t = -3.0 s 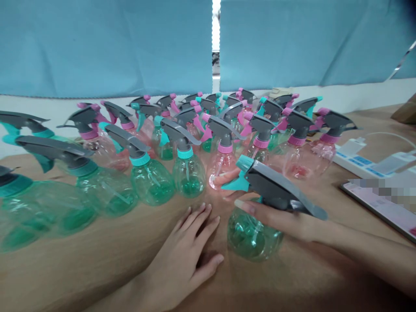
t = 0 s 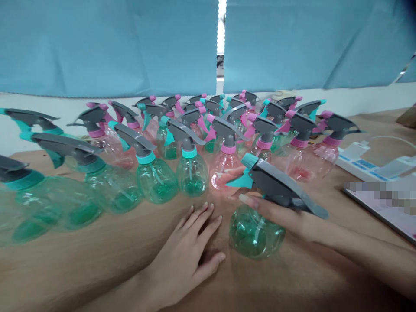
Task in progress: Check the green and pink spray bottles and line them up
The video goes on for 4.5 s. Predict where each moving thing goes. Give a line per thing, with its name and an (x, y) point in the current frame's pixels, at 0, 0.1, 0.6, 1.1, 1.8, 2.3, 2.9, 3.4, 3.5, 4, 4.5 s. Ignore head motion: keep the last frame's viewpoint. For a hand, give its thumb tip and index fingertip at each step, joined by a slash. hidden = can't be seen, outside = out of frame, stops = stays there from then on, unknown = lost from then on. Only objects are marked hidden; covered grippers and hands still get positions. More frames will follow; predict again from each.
green spray bottle with grey and teal trigger: (261, 216) (261, 216) (261, 216) (265, 217) (240, 232) outside outside outside outside outside outside
green spray bottle with grey and teal trigger: (14, 211) (14, 211) (14, 211) (14, 211) (14, 211) (14, 211) (14, 211) (14, 211) (14, 211) outside outside
left hand: (221, 254)/(223, 218) (221, 254)/(222, 219) (220, 255)/(221, 220) (218, 248)/(223, 220) (236, 288)/(220, 211) outside/(86, 264) outside unknown
right hand: (245, 202)/(230, 191) (246, 202)/(231, 193) (240, 199)/(228, 200) (245, 195)/(251, 202) (213, 228)/(191, 218) unknown

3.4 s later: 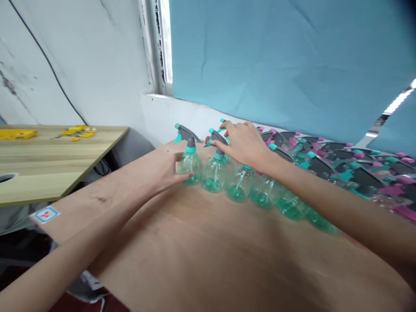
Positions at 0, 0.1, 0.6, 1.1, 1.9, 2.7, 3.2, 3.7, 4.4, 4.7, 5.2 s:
green spray bottle with grey and teal trigger: (215, 166) (215, 166) (215, 166) (217, 189) (361, 279) outside outside outside outside stops
right hand: (215, 141)/(222, 128) (214, 142)/(221, 128) (215, 142)/(216, 133) (220, 163)/(220, 148) outside outside outside outside unknown

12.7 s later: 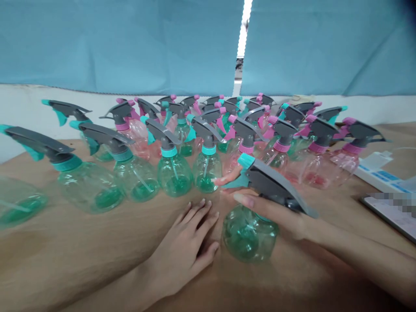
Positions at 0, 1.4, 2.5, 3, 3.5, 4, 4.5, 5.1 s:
green spray bottle with grey and teal trigger: (254, 220) (251, 219) hidden hidden (220, 237) outside outside (24, 206)
left hand: (215, 242)/(221, 215) (214, 243)/(220, 215) (214, 242)/(220, 215) (216, 247)/(222, 216) (217, 270)/(207, 217) outside/(61, 283) outside (35, 218)/(11, 198)

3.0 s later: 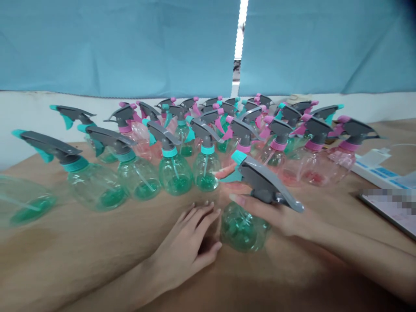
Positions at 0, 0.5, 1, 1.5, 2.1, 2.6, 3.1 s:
green spray bottle with grey and teal trigger: hidden (217, 231) outside outside (36, 205) (43, 196) (34, 194)
green spray bottle with grey and teal trigger: (90, 179) (90, 179) (90, 179) (90, 179) (90, 179) (92, 187) (84, 193)
left hand: (215, 243)/(222, 213) (216, 263)/(206, 213) outside/(74, 271) outside (46, 215)/(24, 197) (51, 204)/(31, 189) (40, 206)/(16, 191)

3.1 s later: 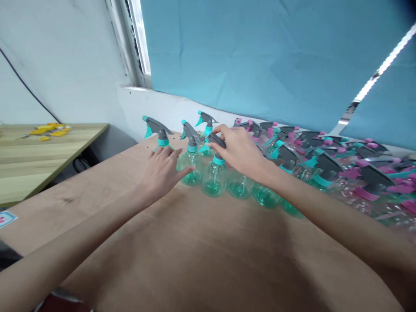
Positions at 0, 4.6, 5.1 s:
green spray bottle with grey and teal trigger: (216, 169) (383, 271) (387, 271)
left hand: (193, 166)/(182, 152) (323, 273)/(318, 240) (320, 271)/(317, 239)
right hand: (211, 144)/(213, 134) (389, 245)/(367, 220) unknown

